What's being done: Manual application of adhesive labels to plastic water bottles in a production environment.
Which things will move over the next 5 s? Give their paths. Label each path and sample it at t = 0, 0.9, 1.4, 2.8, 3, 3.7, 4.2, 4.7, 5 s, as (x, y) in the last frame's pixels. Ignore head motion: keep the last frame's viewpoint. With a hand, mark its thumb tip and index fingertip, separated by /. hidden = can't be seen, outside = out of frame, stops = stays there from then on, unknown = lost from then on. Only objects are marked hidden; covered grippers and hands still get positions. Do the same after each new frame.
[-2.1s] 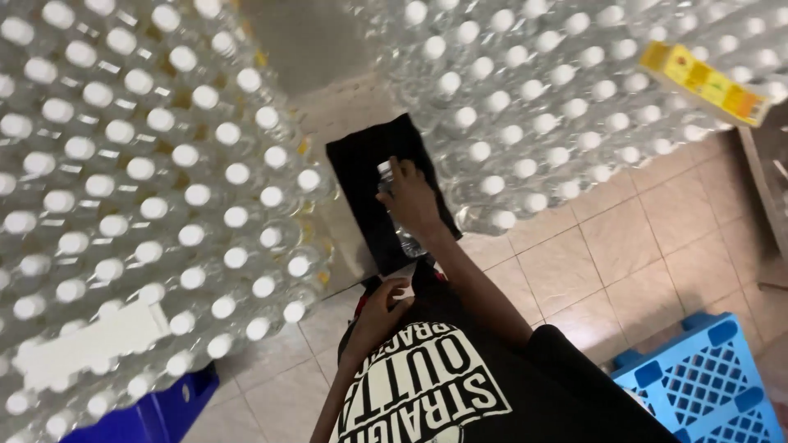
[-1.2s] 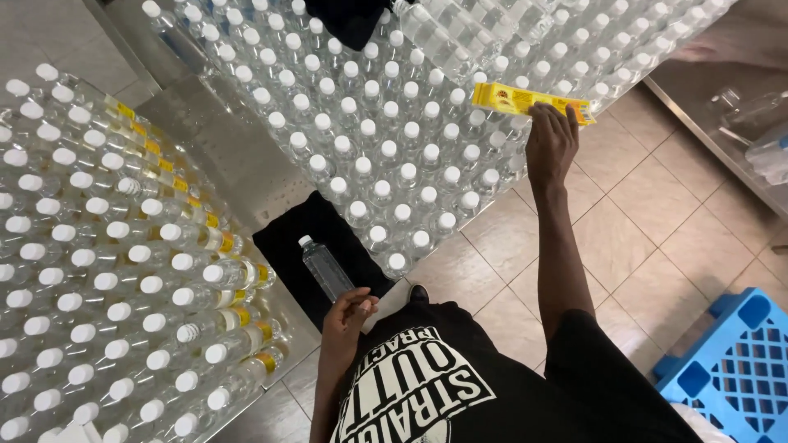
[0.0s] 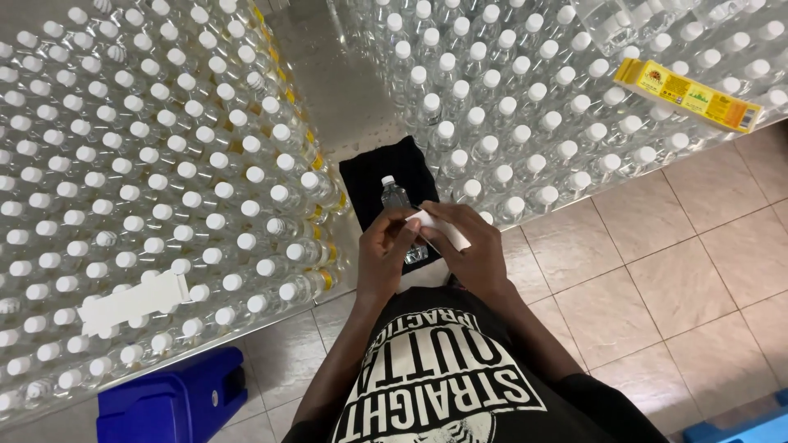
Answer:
yellow adhesive label: (438, 228) (405, 232) (424, 213) (374, 217) (383, 230) (396, 222) (381, 213) (409, 239) (410, 237)
white label backing strip: hidden (418, 265) (401, 230) (135, 296) stops
left hand: (416, 222)/(419, 215) (402, 219)/(396, 203) (382, 238)/(398, 222) (56, 312)/(59, 299) (62, 316)/(53, 306) (398, 253)/(387, 224) (374, 227)/(373, 218) (398, 243)/(398, 244) (401, 239)/(397, 245)
right hand: (421, 228)/(426, 203) (442, 225)/(441, 211) (438, 218)/(435, 216) (405, 221)/(402, 216) (403, 232)/(403, 225) (409, 230)/(401, 220) (413, 258)/(406, 257) (427, 232)/(432, 233) (425, 231)/(431, 228)

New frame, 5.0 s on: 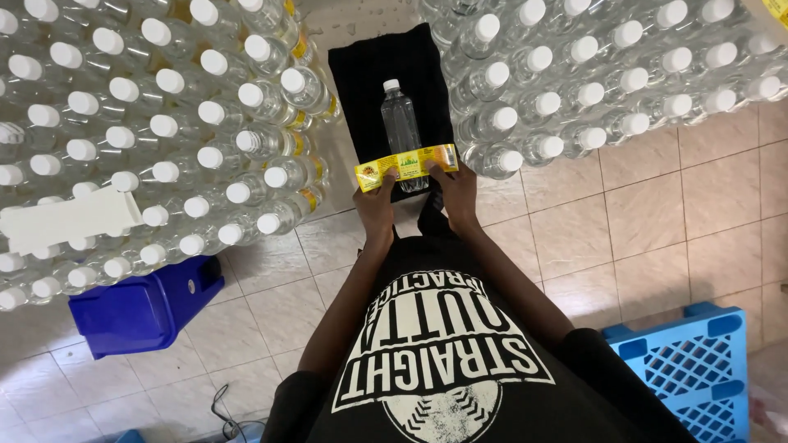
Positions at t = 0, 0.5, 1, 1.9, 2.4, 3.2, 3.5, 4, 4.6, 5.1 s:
clear water bottle with white cap: (403, 133) (403, 133) (403, 133) (396, 136) (365, 169) (363, 178) (375, 179) (459, 157) (465, 212) (431, 238)
yellow adhesive label: (408, 166) (407, 165) (407, 167) (398, 168) (416, 201) (393, 224) (405, 224) (401, 177) (421, 194) (398, 216)
left hand: (397, 168)/(390, 173) (397, 165)/(393, 173) (396, 165)/(393, 173) (392, 174)/(384, 173) (365, 190)/(322, 128) (388, 178)/(343, 145) (402, 188)/(363, 139) (450, 216)/(403, 146) (442, 204)/(416, 170) (428, 223)/(409, 191)
right hand: (426, 162)/(431, 156) (424, 158)/(431, 156) (423, 162)/(431, 157) (406, 164)/(414, 154) (408, 225)/(414, 176) (392, 214)/(399, 155) (418, 216)/(405, 175) (430, 183)/(473, 135) (427, 238)/(470, 184) (420, 271)/(418, 225)

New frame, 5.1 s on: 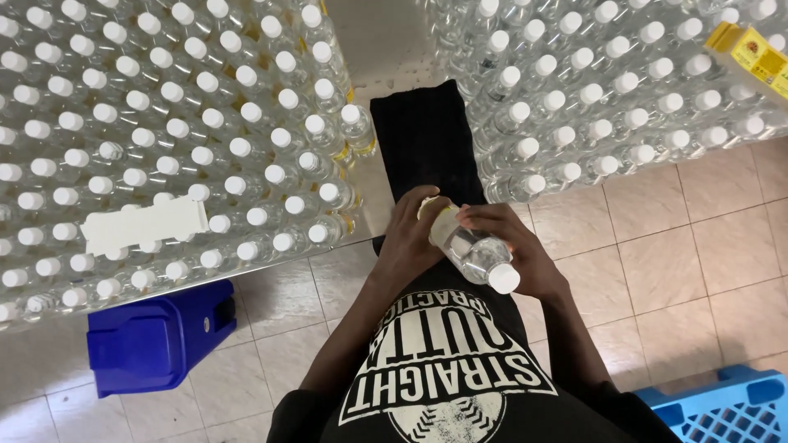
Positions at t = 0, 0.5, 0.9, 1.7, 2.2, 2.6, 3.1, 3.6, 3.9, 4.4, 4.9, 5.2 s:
clear water bottle with white cap: (468, 246) (394, 173) (357, 161) stops
clear water bottle with white cap: hidden hidden hidden hidden hidden hidden outside (440, 161) (437, 162) (453, 158) stops
yellow adhesive label: (441, 221) (379, 181) hidden hidden hidden hidden hidden hidden hidden hidden hidden hidden
yellow adhesive label: (756, 59) (756, 59) (756, 59) (756, 59) (756, 59) (756, 59) (756, 59) (756, 59) (756, 59) (756, 59) (783, 74) outside
left hand: (464, 235)/(449, 202) (419, 265)/(396, 230) (407, 263)/(390, 234) (408, 254)/(407, 240) (400, 262)/(398, 253) (391, 264)/(390, 255) (400, 269)/(406, 260) (420, 273)/(425, 261) (431, 257)/(432, 248) (461, 203)/(456, 235) (498, 191)/(482, 217) (493, 188)/(478, 216)
right hand: (465, 265)/(464, 222) (383, 190)/(396, 154) (352, 184)/(366, 148) outside unknown

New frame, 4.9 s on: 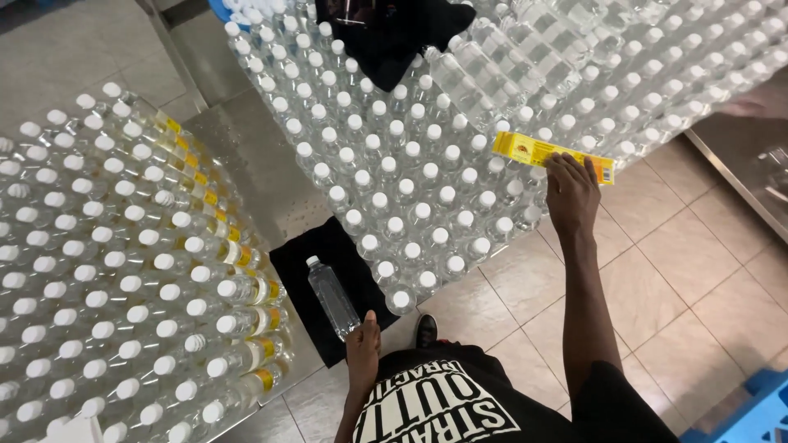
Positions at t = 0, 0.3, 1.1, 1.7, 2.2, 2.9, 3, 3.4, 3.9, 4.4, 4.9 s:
yellow adhesive label: (557, 159) (559, 157) (368, 300) (344, 328) (358, 316) (320, 302) (308, 307) (342, 318) (352, 306) (327, 343) (314, 318)
white label backing strip: hidden hidden hidden hidden hidden (369, 309) (347, 325) (353, 350) (333, 332) (311, 354) (103, 433)
left hand: (372, 316)/(364, 346) (366, 315)/(359, 347) (331, 317)/(324, 299) (319, 327)/(317, 314) (327, 320)/(326, 307) (292, 315)/(272, 298) (281, 314)/(254, 301) (323, 320)/(299, 309) (308, 351)/(324, 324) (280, 353)/(302, 335) outside
right hand: (551, 169)/(545, 159) (561, 159)/(556, 159) (376, 305)/(376, 282) (321, 340)/(323, 315) (371, 303)/(368, 299) (381, 328)/(381, 319) (380, 340)/(380, 330) (370, 316)/(368, 294) (356, 314)/(354, 309) (304, 358)/(299, 349) (331, 312)/(324, 308)

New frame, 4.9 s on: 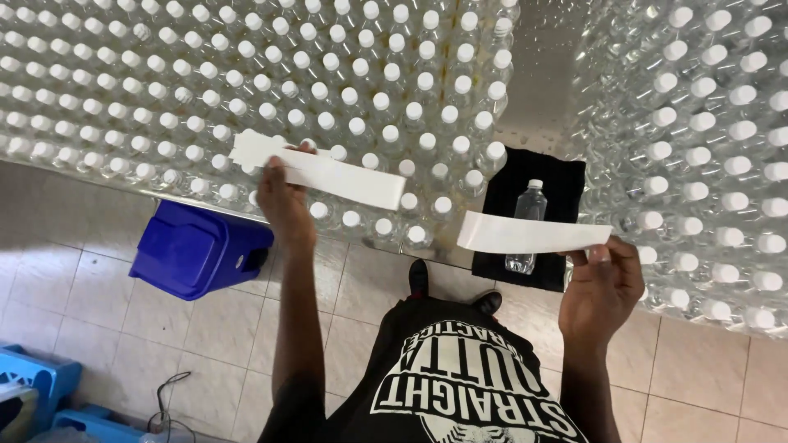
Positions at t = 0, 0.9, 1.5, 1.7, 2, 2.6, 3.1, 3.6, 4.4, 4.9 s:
yellow adhesive label: (534, 234) (525, 230) (532, 248) (533, 256) (521, 264) (535, 254) (527, 250) (527, 249) (522, 249) (530, 244)
white label backing strip: (341, 178) (284, 159) stops
left hand: (273, 158)/(294, 149) (464, 231)/(478, 210) (520, 239)/(513, 232) (521, 247)/(513, 243) (526, 263)/(515, 232) (540, 293)/(533, 287) (518, 247)/(505, 249) (518, 243)/(508, 247) (516, 245)/(505, 250) (519, 245)/(507, 243)
right hand: (602, 249)/(601, 242) (546, 286)/(524, 276) (552, 294)/(560, 276) (555, 278)/(550, 270) (547, 280)/(554, 266) (549, 262)/(552, 261) (546, 254)/(548, 257) (545, 253)/(544, 258) (539, 253)/(542, 254) (542, 245)/(534, 245)

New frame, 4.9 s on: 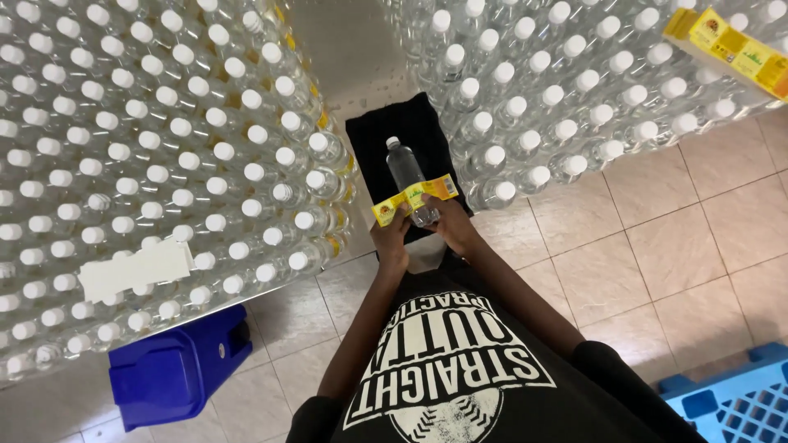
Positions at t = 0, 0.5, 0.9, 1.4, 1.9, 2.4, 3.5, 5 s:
clear water bottle with white cap: (410, 180) (394, 195) (384, 189) (396, 193) (429, 195) (470, 182) (360, 218) (346, 208)
yellow adhesive label: (415, 197) (438, 213) (430, 192) (424, 226) (387, 208) (418, 177) hidden hidden
left hand: (407, 203)/(401, 205) (383, 199)/(375, 168) (388, 161)/(357, 153) (411, 174)/(383, 159) (465, 205)/(433, 162) (440, 220)/(429, 192) (397, 256)/(381, 237) (434, 242)/(438, 228)
right hand: (416, 196)/(420, 195) (426, 238)/(425, 196) (419, 230)/(439, 183) (418, 214)/(421, 169) (421, 231)/(435, 180) (442, 191)/(455, 174) (345, 234)/(351, 200) (464, 216)/(493, 191)

